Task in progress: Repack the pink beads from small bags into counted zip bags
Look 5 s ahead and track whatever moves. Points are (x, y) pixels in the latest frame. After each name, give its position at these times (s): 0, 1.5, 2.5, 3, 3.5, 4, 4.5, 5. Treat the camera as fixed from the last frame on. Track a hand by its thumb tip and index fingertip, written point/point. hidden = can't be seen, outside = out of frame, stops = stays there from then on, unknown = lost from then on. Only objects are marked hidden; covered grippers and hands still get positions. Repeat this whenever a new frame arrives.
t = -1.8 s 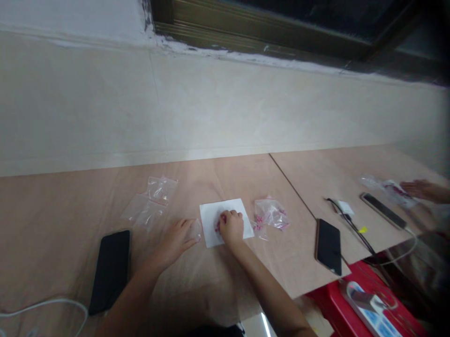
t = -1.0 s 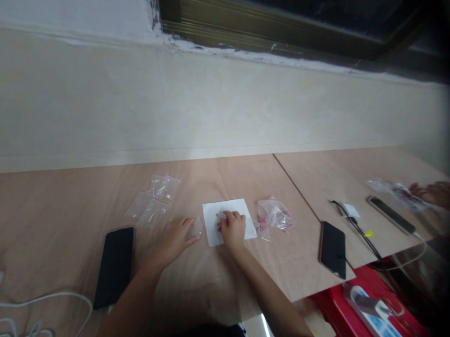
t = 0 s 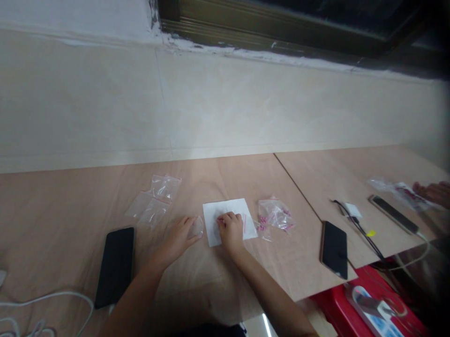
small clear zip bag: (197, 227) (199, 226) (200, 228) (199, 227) (201, 227) (202, 237) (202, 247) (204, 245)
right hand: (220, 220)/(217, 220) (221, 221)/(220, 221) (218, 221)/(215, 216) (223, 229)/(220, 228) (206, 226)/(207, 218) (213, 228)/(208, 232) (204, 232)/(204, 237) (209, 233)/(210, 236)

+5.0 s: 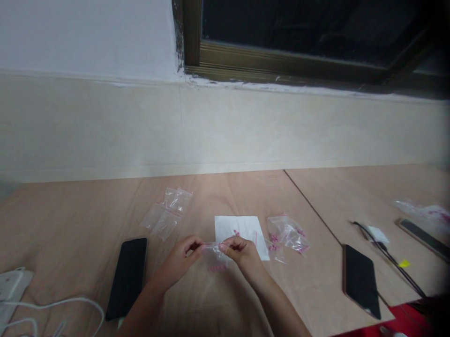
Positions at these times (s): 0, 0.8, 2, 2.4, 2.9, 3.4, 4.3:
small clear zip bag: (217, 257) (296, 225) (293, 222) stops
small clear zip bag: (166, 224) (168, 221) (211, 258) (215, 261) (210, 264) (206, 247) (212, 241)
left hand: (204, 247)/(203, 253) (173, 225)/(175, 225) (207, 257)/(203, 268) (217, 266)/(210, 276) (203, 262)/(207, 252) (213, 260)/(211, 234) (216, 253)/(215, 234)
right hand: (221, 246)/(222, 250) (312, 221)/(317, 220) (215, 256)/(216, 262) (216, 263)/(215, 268) (220, 264)/(222, 269) (238, 231)/(236, 230) (242, 231)/(240, 232)

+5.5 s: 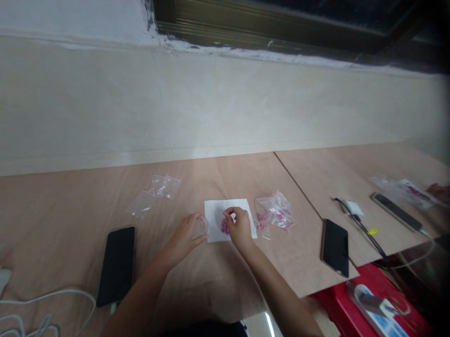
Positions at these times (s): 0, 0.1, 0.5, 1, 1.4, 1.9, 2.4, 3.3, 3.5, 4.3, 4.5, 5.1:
small clear zip bag: (200, 226) (202, 227) (199, 226) (202, 225) (201, 226) (203, 226) (200, 225) (199, 226) (200, 226) (190, 241) (187, 257) (198, 259)
left hand: (206, 235)/(205, 219) (206, 235)/(206, 218) (205, 235)/(203, 219) (207, 235)/(206, 220) (206, 234)/(205, 217) (207, 235)/(206, 218) (205, 234)/(203, 218) (204, 234)/(202, 218) (205, 234)/(203, 217) (196, 241)/(191, 233) (196, 242)/(189, 240) (186, 240)/(187, 245)
right hand: (225, 214)/(223, 216) (214, 219)/(212, 222) (230, 216)/(226, 217) (218, 216)/(217, 219) (236, 215)/(233, 216) (215, 219)/(211, 220) (238, 224)/(235, 225) (228, 216)/(225, 218) (220, 214)/(217, 216) (197, 241)/(197, 237) (196, 248)/(196, 245) (208, 239)/(209, 240)

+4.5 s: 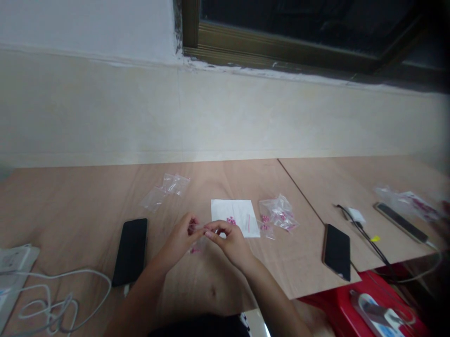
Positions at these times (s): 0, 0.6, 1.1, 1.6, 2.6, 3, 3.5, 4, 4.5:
small clear zip bag: (198, 239) (208, 240) (204, 236) (207, 239) (251, 190) (258, 193) (258, 192) (262, 192) (262, 192)
small clear zip bag: (180, 184) (180, 184) (180, 184) (180, 184) (178, 186) (178, 188) (186, 196) (206, 214) (206, 232)
left hand: (205, 230)/(199, 228) (197, 226)/(197, 231) (201, 228)/(201, 232) (206, 230)/(204, 237) (176, 192)/(175, 191) (174, 190)/(173, 188) (176, 196)/(179, 197) (193, 216)/(196, 218) (195, 224)/(198, 223)
right hand: (206, 233)/(205, 232) (217, 225)/(217, 228) (211, 223)/(211, 227) (208, 227)/(210, 233) (257, 181)/(254, 190) (269, 192)/(266, 192) (271, 190)/(268, 187) (237, 199)/(235, 204) (218, 230)/(222, 238)

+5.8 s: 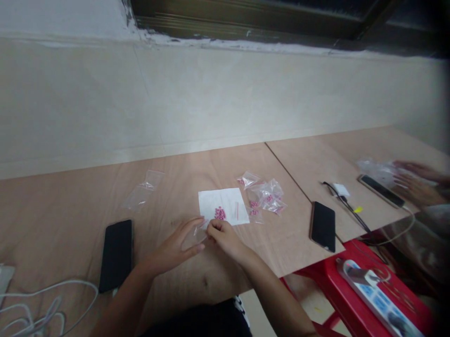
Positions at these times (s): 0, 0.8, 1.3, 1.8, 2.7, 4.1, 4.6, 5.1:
small clear zip bag: (199, 233) (194, 218) stops
left hand: (200, 244)/(205, 223) (199, 228)/(200, 212) (199, 225)/(199, 210) stops
right hand: (206, 231)/(211, 238) (223, 205)/(222, 207) (209, 208)/(208, 208) (220, 206)/(217, 211) (217, 203)/(215, 207) (211, 207)/(209, 208) (233, 224)/(235, 221) (235, 234)/(235, 239)

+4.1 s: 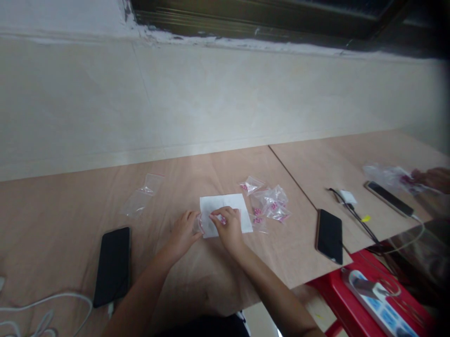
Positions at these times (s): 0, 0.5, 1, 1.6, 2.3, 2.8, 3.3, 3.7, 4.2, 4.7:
small clear zip bag: (198, 224) (196, 224) (198, 224) (196, 226) (195, 240) (198, 240) (199, 231) (195, 228) (197, 236) (196, 241)
left hand: (201, 231)/(203, 216) (199, 231)/(201, 216) (201, 233)/(203, 219) (201, 234)/(192, 217) (187, 233)/(187, 239) (196, 234)/(196, 240) (188, 228)/(191, 229) (185, 225)/(186, 230) (192, 234)/(193, 238) (191, 237)/(191, 244)
right hand: (213, 215)/(212, 216) (236, 233)/(238, 229) (239, 245)/(239, 249) (205, 230)/(205, 226) (204, 228)/(204, 229) (200, 230)/(201, 233) (209, 225)/(211, 228) (208, 228)/(206, 220) (200, 226)/(200, 231) (198, 232)/(200, 237)

